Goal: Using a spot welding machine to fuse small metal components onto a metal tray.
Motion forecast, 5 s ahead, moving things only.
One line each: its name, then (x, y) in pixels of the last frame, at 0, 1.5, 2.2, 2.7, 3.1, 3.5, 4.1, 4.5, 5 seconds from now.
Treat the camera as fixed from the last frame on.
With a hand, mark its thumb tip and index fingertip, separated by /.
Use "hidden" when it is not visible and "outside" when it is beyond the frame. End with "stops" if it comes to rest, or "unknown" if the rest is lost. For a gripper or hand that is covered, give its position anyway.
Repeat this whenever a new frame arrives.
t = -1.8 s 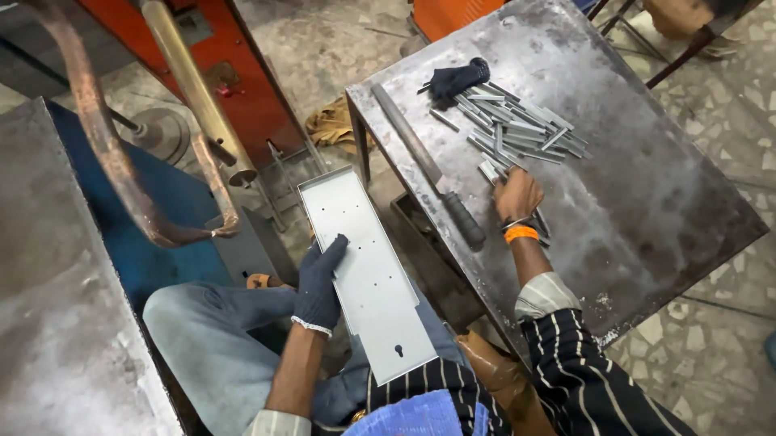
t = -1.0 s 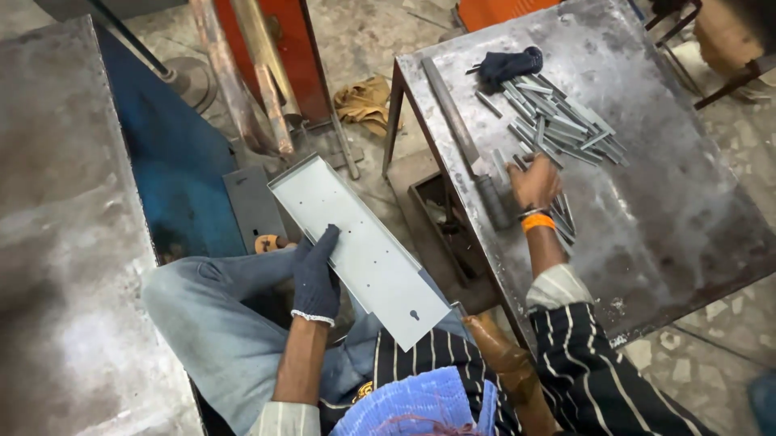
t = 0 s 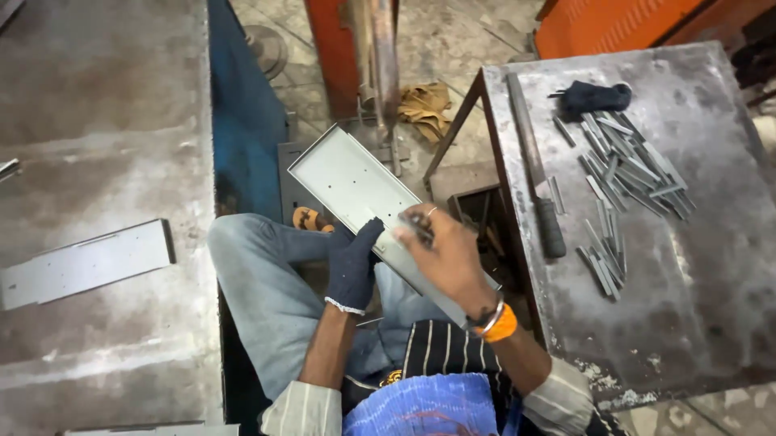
grey metal tray: (388, 220) (367, 209) (376, 201) (380, 213) (378, 189) (362, 145) (374, 174) (303, 217) outside
flat metal gauge strip: (415, 226) (423, 209) (421, 181) (418, 182) (422, 177) (413, 160) (322, 260) (263, 324) (192, 401)
small metal channel piece: (406, 220) (407, 180) (410, 154) (409, 163) (412, 151) (403, 130) (412, 156) (320, 173) hidden
left hand: (372, 223)/(374, 216) (364, 212)/(351, 188) (361, 177)/(357, 156) (362, 181)/(361, 159) (359, 151)/(357, 130) (345, 115)/(346, 98) (358, 147)/(358, 127) (281, 210)/(276, 191) outside
right hand: (396, 232)/(407, 218) (410, 207)/(416, 171) (407, 179)/(420, 170) (408, 188)/(424, 190) (411, 176)/(433, 181) (407, 168)/(417, 163) (414, 200)/(429, 202) (326, 207)/(355, 210) (202, 401)/(228, 386)

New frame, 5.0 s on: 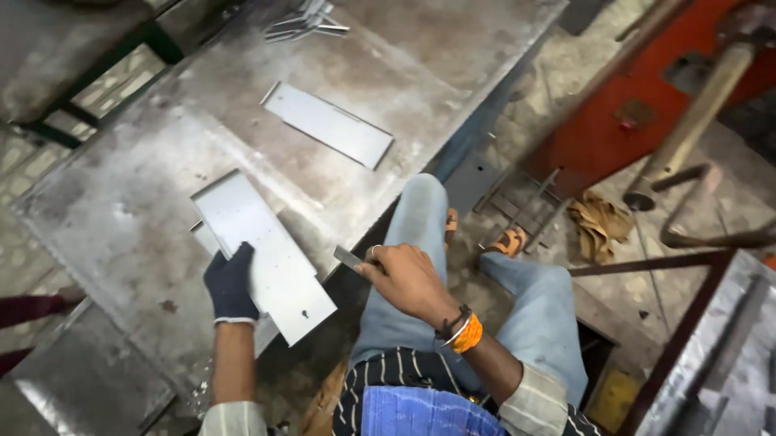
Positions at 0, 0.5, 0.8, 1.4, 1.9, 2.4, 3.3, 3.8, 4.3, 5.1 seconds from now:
grey metal tray: (263, 256) (245, 264) stops
grey metal tray: (327, 125) (327, 125) (327, 125) (330, 192) (476, 236) (590, 347) (657, 358) (654, 357) (692, 376) (752, 386)
flat metal gauge strip: (352, 259) (366, 245) (398, 240) (404, 233) (512, 225) (638, 352) (668, 374) (691, 353) (719, 369) (770, 398)
small metal channel piece: hidden hidden hidden hidden hidden hidden (654, 343) (674, 350) (711, 375) (775, 380)
left hand: (249, 246)/(246, 241) (322, 194)/(308, 169) (349, 158)/(343, 151) (369, 188)/(325, 155) (474, 186)/(475, 179) (596, 300)/(598, 293) (626, 323)/(626, 318) (626, 333)/(628, 322) (639, 346)/(642, 335) (693, 369)/(692, 337)
right hand: (360, 265)/(375, 272) (373, 254)/(381, 263) (402, 245)/(404, 257) (411, 240)/(408, 244) (516, 233)/(513, 231) (634, 355)/(630, 352) (664, 368)/(669, 372) (693, 358)/(694, 356) (704, 381)/(743, 382) (757, 397)/outside

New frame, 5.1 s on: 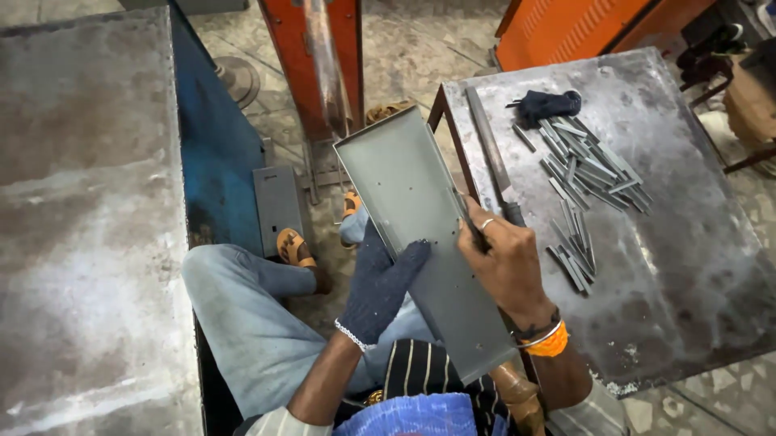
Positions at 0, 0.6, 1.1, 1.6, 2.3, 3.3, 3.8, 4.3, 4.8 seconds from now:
grey metal tray: (426, 242) (365, 213) (332, 216) (332, 219) (329, 210) (317, 190) (325, 190) (257, 247) (183, 413)
flat metal gauge strip: (468, 218) (417, 194) (377, 195) (374, 185) (374, 187) (372, 196) hidden hidden hidden
small metal channel piece: (460, 203) (408, 174) (363, 170) (362, 168) (359, 158) (355, 162) (363, 160) (293, 206) hidden
left hand: (422, 245)/(412, 216) (354, 213)/(329, 174) (322, 203)/(306, 180) (320, 196)/(309, 174) (317, 183)/(306, 160) (304, 158)/(295, 135) (307, 169)/(309, 154) (245, 245)/(239, 225) (152, 422)/(148, 421)
right hand: (463, 225)/(467, 195) (401, 183)/(410, 165) (363, 187)/(366, 159) (360, 183)/(368, 163) (360, 181)/(378, 179) (361, 194)/(373, 187) (370, 208)/(386, 212) (291, 250)/(319, 233) (239, 372)/(259, 359)

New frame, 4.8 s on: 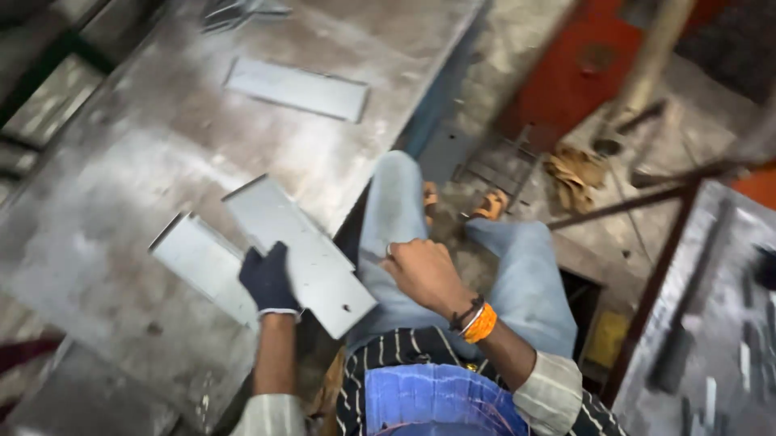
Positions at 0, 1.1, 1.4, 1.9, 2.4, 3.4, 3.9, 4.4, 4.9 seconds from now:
grey metal tray: (299, 256) (223, 264) stops
grey metal tray: (297, 90) (297, 90) (297, 90) (306, 181) (398, 184) (627, 329) (612, 327) (620, 310) (626, 290)
flat metal gauge strip: hidden (384, 229) (402, 229) (399, 226) (457, 201) (696, 376) (693, 361) (738, 356) (648, 303)
small metal channel piece: hidden hidden hidden hidden hidden hidden (710, 369) (753, 360) (633, 297)
left hand: (281, 244)/(275, 240) (315, 151)/(298, 123) (320, 137)/(295, 111) (343, 177)/(294, 134) (392, 147)/(388, 139) (614, 278)/(613, 270) (597, 275)/(591, 268) (595, 264)/(593, 255) (594, 275)/(594, 265)
right hand: (384, 264)/(400, 267) (390, 238)/(389, 239) (407, 236)/(405, 239) (406, 232)/(402, 231) (454, 210)/(455, 205) (704, 383)/(707, 392) (704, 368)/(716, 376) (727, 340)/(725, 351) (627, 296)/(644, 297)

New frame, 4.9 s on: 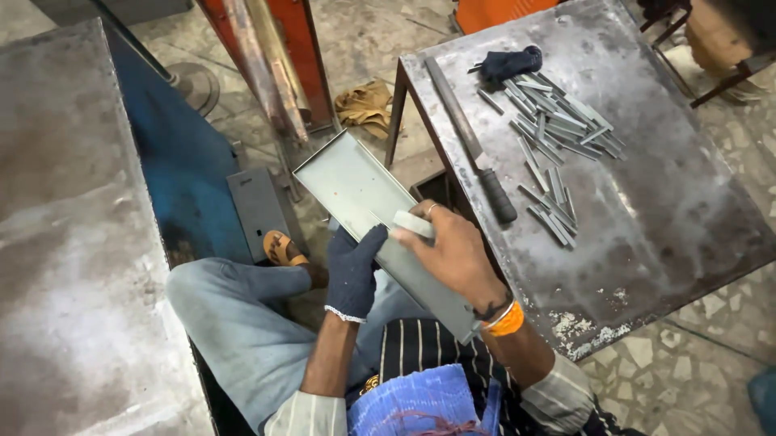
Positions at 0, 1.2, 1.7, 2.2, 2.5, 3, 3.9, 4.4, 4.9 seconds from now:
grey metal tray: (388, 235) (418, 223) (328, 212) (304, 212) (308, 216) (310, 206) (283, 163) (290, 181) (197, 339)
flat metal gauge strip: (415, 224) (461, 204) (378, 191) (347, 179) (345, 176) (353, 176) hidden hidden hidden
small metal channel piece: (403, 230) (448, 185) (364, 167) (330, 155) (332, 158) (330, 141) (329, 149) (331, 150) hidden
left hand: (378, 231)/(378, 219) (408, 226)/(403, 203) (319, 210)/(303, 181) (289, 202)/(276, 178) (287, 201)/(274, 175) (288, 193)/(279, 168) (262, 138)/(259, 115) (267, 168)/(259, 140) (186, 339)/(156, 330)
right hand: (396, 236)/(412, 221) (449, 206)/(449, 180) (365, 186)/(375, 175) (333, 182)/(343, 164) (327, 183)/(344, 172) (336, 175)/(359, 179) (335, 173)/(334, 149) (342, 193)/(366, 200) (233, 301)/(254, 287)

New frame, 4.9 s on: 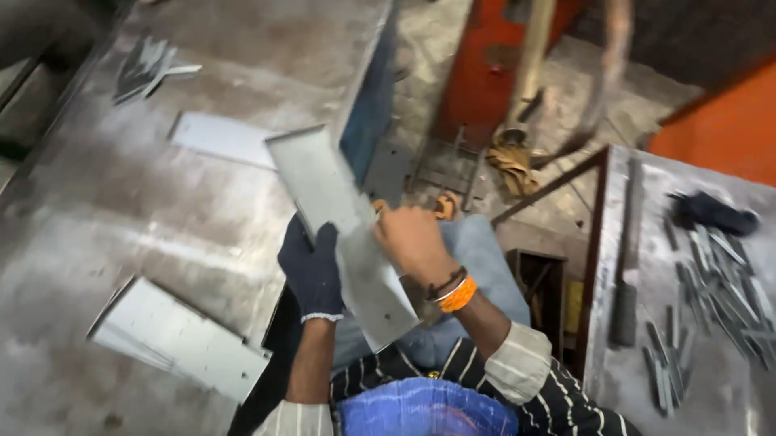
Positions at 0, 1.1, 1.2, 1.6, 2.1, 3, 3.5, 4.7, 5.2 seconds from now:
grey metal tray: (343, 237) (162, 335) (162, 335) (162, 335) (162, 335) (162, 335) (162, 335) hidden hidden
grey metal tray: (230, 140) (230, 140) (230, 140) (269, 147) (277, 197) (354, 214) (466, 247) (592, 295) (587, 271)
flat metal gauge strip: hidden (316, 296) (328, 290) (351, 261) (355, 253) (413, 212) (519, 247) (651, 283) (584, 258)
small metal channel piece: hidden hidden hidden hidden hidden hidden hidden (672, 302) (552, 266)
left hand: (333, 231)/(316, 210) (299, 204)/(277, 180) (319, 192)/(297, 171) (309, 168)/(296, 133) (310, 197)/(272, 174) (334, 192)/(336, 180) (440, 211)/(441, 203) (546, 258)/(547, 249) (546, 256)/(545, 250)
right hand: (375, 229)/(394, 230) (322, 304)/(328, 307) (332, 296)/(336, 300) (357, 267)/(359, 275) (361, 259)/(359, 265) (413, 218)/(411, 218) (516, 250)/(509, 248) (652, 293)/(661, 303) (567, 254)/(581, 254)

